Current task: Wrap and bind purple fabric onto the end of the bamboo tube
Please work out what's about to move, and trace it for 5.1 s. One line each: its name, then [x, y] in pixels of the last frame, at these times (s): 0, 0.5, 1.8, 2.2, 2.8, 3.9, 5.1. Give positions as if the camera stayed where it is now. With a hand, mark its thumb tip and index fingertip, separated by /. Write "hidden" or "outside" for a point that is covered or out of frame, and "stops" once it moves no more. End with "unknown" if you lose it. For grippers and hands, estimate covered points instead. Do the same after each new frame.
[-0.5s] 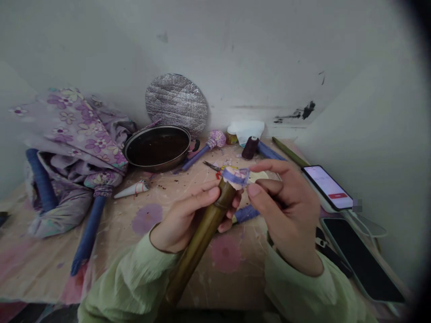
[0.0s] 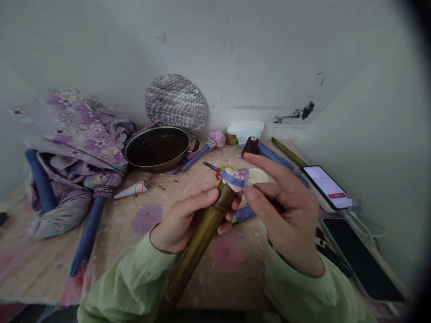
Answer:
bamboo tube with floral fabric cap: [200, 238] [199, 239] [194, 245] [198, 242] [198, 242] [201, 235] [199, 242]
blue-purple yarn strand: [245, 186] [245, 186] [247, 194] [246, 190] [246, 189] [241, 186] [238, 194]
left hand: [222, 191]/[239, 196] [220, 192]/[240, 197] [216, 200]/[242, 207] [222, 194]/[234, 193] [216, 186]/[238, 199] [213, 182]/[227, 187] [212, 188]/[223, 222]
right hand: [248, 190]/[246, 157] [247, 193]/[246, 183] [247, 195]/[250, 195] [246, 190]/[253, 194] [248, 192]/[250, 198] [245, 192]/[228, 176] [236, 201]/[231, 200]

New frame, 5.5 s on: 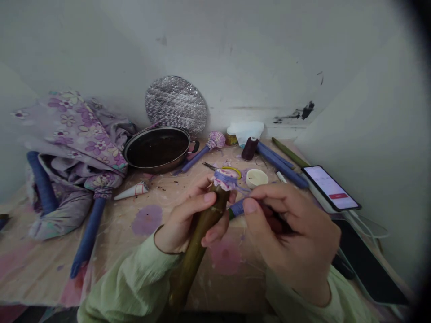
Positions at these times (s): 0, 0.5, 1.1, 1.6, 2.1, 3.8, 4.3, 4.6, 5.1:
bamboo tube with floral fabric cap: [199, 239] [206, 221] [199, 233] [198, 236] [196, 243] [218, 193] [212, 188] [211, 188] [209, 195]
blue-purple yarn strand: [244, 190] [245, 196] [238, 193] [240, 192] [240, 192] [242, 177] [245, 179] stops
left hand: [215, 192]/[226, 190] [220, 194]/[234, 185] [214, 190]/[233, 200] [214, 196]/[228, 194] [213, 188]/[236, 199] [232, 206]/[229, 173] [224, 198]/[225, 171] [220, 195]/[224, 168] [217, 193]/[224, 177]
right hand: [244, 203]/[247, 205] [252, 200]/[251, 208] [241, 202]/[238, 206] [241, 199]/[241, 200] [242, 199]/[242, 202] [243, 183]/[239, 167] [250, 185]/[247, 187] [249, 183]/[245, 186] [246, 183]/[244, 187]

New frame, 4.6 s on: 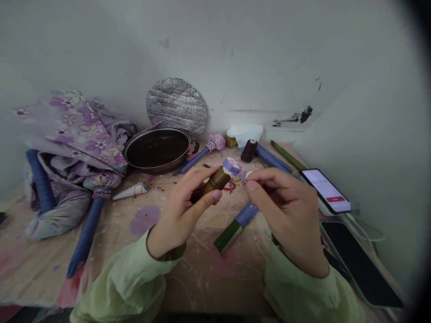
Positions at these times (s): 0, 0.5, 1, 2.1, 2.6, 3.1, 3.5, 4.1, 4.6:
bamboo tube with floral fabric cap: [211, 188] [209, 196] [212, 197] [145, 231] [62, 203] [100, 214] [153, 228] [165, 202] [166, 225]
green bamboo spool of blue-purple yarn: [247, 214] [247, 214] [247, 214] [236, 199] [261, 225] [250, 202] [248, 210] stops
blue-purple yarn strand: [244, 180] [242, 182] [231, 190] [182, 238] [147, 168] [165, 186] [196, 216] [212, 181] [225, 177]
left hand: [219, 195]/[224, 170] [217, 194]/[224, 179] [213, 195]/[227, 189] [142, 223]/[165, 233] [18, 131]/[51, 150] unknown
right hand: [248, 184]/[245, 187] [245, 184]/[243, 188] [236, 194]/[237, 200] [243, 203]/[235, 193] [271, 233]/[256, 218] [258, 209]/[251, 198] [199, 210]/[202, 200] [220, 180]/[222, 188] [236, 179]/[237, 187]

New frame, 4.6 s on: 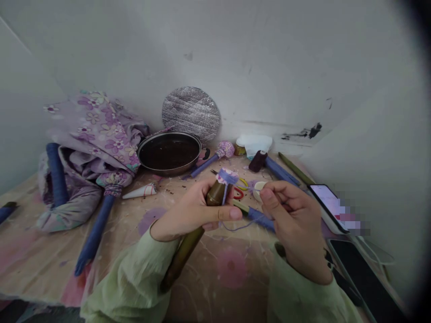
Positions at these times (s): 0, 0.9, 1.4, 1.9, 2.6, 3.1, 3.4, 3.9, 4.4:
bamboo tube with floral fabric cap: [196, 230] [215, 258] [225, 273] [227, 236] [228, 198] [225, 200] [223, 219] [224, 227] [224, 241]
blue-purple yarn strand: [248, 187] [250, 202] [237, 219] [238, 229] [257, 185] [261, 185] [266, 189] [272, 190] [270, 195]
right hand: [260, 191]/[260, 198] [240, 198]/[233, 201] [241, 245]/[213, 240] [268, 252]/[244, 245] [261, 190]/[261, 190] [269, 189]/[267, 194] [271, 190]/[272, 194] [279, 193]/[280, 197] [271, 197]/[272, 201]

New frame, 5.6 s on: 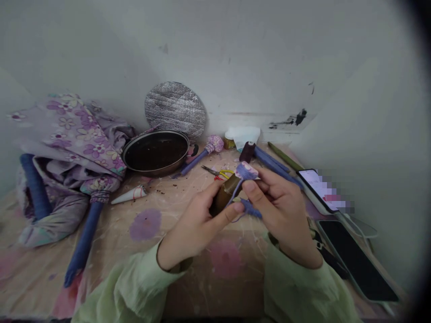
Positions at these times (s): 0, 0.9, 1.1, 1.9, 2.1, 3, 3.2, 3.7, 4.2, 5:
bamboo tube with floral fabric cap: [221, 199] [208, 216] [207, 220] [200, 230] [201, 231] [216, 213] [215, 221] [214, 235] [216, 235] [211, 182]
blue-purple yarn strand: [240, 183] [248, 176] [249, 177] [250, 179] [250, 179] [233, 188] [230, 190] [228, 186] [229, 182] [248, 170]
left hand: [242, 205]/[240, 184] [228, 192]/[233, 185] [226, 193]/[237, 194] [219, 192]/[243, 204] [220, 195]/[245, 209] [217, 190]/[225, 169] [215, 189]/[226, 182] [216, 189]/[226, 179] [220, 186]/[226, 173] [220, 188]/[222, 168]
right hand: [243, 182]/[236, 173] [253, 178]/[251, 184] [253, 178]/[250, 185] [250, 181]/[251, 187] [251, 181]/[247, 174] [234, 186]/[222, 171] [231, 187]/[219, 173] [229, 184]/[217, 181] [230, 180]/[218, 175] [251, 174]/[251, 178]

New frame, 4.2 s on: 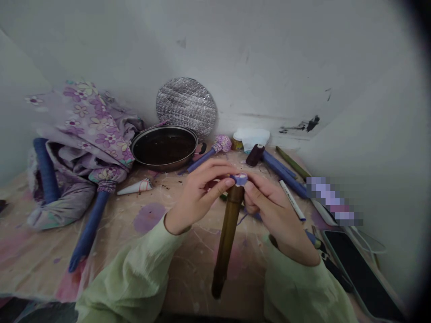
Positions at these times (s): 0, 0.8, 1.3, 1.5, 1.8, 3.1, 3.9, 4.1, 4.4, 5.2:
bamboo tube with floral fabric cap: [228, 235] [224, 181] [223, 179] [223, 182] [223, 187] [220, 212] [236, 227] [234, 237] [233, 242] [225, 250]
blue-purple yarn strand: [242, 183] [263, 172] [263, 173] [262, 172] [261, 175] [265, 177] [246, 184] [240, 186] [237, 184] [236, 186]
left hand: [235, 186]/[242, 174] [233, 188]/[235, 168] [232, 185]/[236, 164] [231, 186]/[235, 167] [231, 185]/[237, 169] [233, 191]/[251, 192] [226, 178]/[237, 167] [232, 190]/[246, 179] [228, 187]/[244, 179] [233, 191]/[242, 181]
right hand: [245, 181]/[231, 174] [267, 176]/[267, 181] [269, 178]/[268, 185] [265, 178]/[264, 185] [264, 178]/[263, 187] [266, 180]/[265, 187] [246, 185]/[232, 181] [241, 187]/[226, 186] [239, 187]/[225, 188] [235, 189]/[226, 190]

